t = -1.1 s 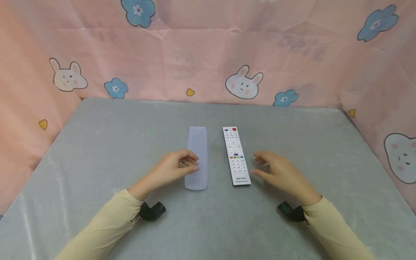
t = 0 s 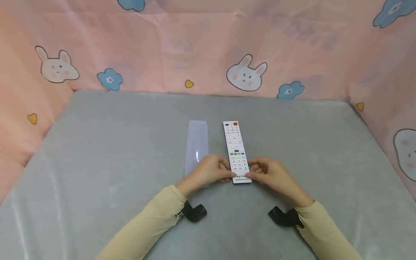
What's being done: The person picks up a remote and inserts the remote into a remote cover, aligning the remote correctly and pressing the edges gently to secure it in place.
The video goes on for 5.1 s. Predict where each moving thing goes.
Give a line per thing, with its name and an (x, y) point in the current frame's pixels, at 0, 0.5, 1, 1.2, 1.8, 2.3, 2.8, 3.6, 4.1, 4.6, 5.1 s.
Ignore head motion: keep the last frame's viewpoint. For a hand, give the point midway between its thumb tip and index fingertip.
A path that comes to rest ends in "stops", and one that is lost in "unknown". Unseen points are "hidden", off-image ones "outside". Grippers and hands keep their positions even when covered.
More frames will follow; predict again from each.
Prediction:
left hand: (238, 173) (238, 174) (239, 167) (239, 166) (240, 166) (240, 166) (243, 166) (245, 165) (248, 166) (247, 167) (244, 164)

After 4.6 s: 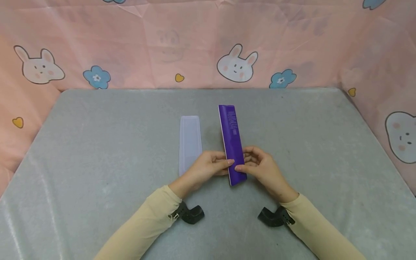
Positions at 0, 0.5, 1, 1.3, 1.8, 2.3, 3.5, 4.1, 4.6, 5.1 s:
left hand: (241, 160) (237, 157) (235, 157) (234, 157) (234, 159) (233, 159) (232, 157) (231, 158) (230, 159) (217, 151)

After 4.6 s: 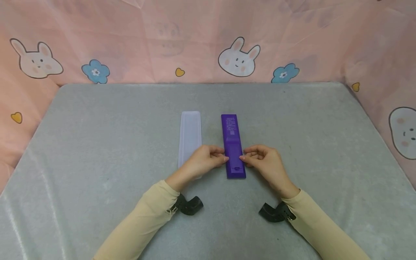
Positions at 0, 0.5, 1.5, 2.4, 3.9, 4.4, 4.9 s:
translucent silicone remote cover: (190, 142) (190, 142) (190, 142) (192, 148) (194, 150) (188, 151) (192, 144)
left hand: (232, 155) (219, 147) (186, 150) (192, 156) (202, 153) (198, 155) (194, 148)
right hand: (247, 154) (248, 153) (213, 158) (211, 155) (209, 157) (203, 160) (213, 148)

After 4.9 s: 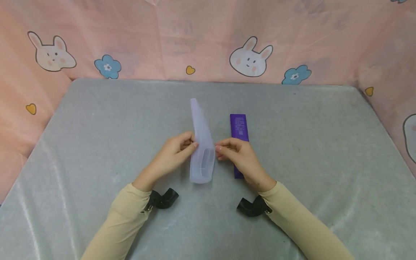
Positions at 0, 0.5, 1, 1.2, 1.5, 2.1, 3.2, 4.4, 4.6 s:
white and purple remote control: (241, 140) (241, 140) (241, 140) (241, 140) (241, 140) (241, 140) (241, 145) (237, 151) (236, 150)
right hand: (222, 147) (223, 150) (222, 150) (223, 150) (221, 151) (227, 146) (255, 149) (249, 158) (248, 156)

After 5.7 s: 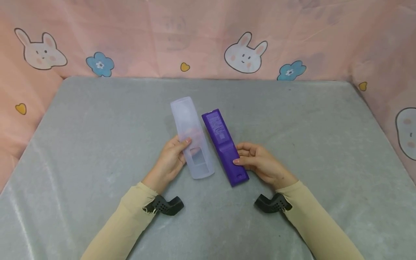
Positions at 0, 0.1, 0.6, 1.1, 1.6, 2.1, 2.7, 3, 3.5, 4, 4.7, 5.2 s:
white and purple remote control: (225, 147) (225, 147) (226, 152) (225, 152) (220, 160) (216, 167) (217, 174) (218, 176) (217, 171) (217, 169) (218, 170) (216, 166)
translucent silicone remote cover: (192, 137) (192, 137) (194, 138) (195, 138) (176, 125) (176, 124) (181, 126) (185, 127) (184, 125) (183, 125) (189, 125) (181, 121)
left hand: (198, 136) (198, 136) (201, 137) (201, 136) (184, 126) (185, 125) (189, 126) (192, 128) (192, 126) (190, 127) (195, 130) (188, 125)
right hand: (238, 157) (238, 158) (235, 158) (234, 159) (230, 167) (228, 173) (226, 177) (226, 179) (226, 173) (225, 170) (226, 168) (225, 165)

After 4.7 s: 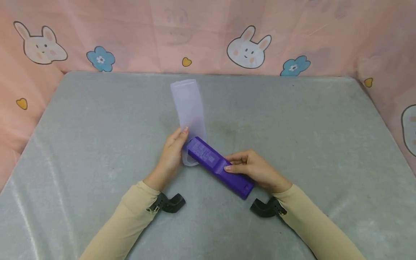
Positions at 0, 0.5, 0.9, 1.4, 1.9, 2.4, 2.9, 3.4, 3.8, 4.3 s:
white and purple remote control: (220, 167) (218, 163) (217, 160) (215, 159) (213, 159) (210, 158) (209, 158) (204, 148) (204, 151) (203, 152)
translucent silicone remote cover: (190, 121) (182, 118) (184, 115) (184, 115) (185, 118) (188, 119) (184, 117) (172, 112) (177, 113) (177, 114)
left hand: (197, 127) (189, 122) (190, 121) (193, 124) (194, 124) (198, 126) (195, 125) (186, 117) (186, 119) (189, 119)
right hand: (228, 165) (227, 162) (227, 160) (225, 159) (221, 160) (221, 160) (218, 164) (219, 163) (218, 164) (217, 166)

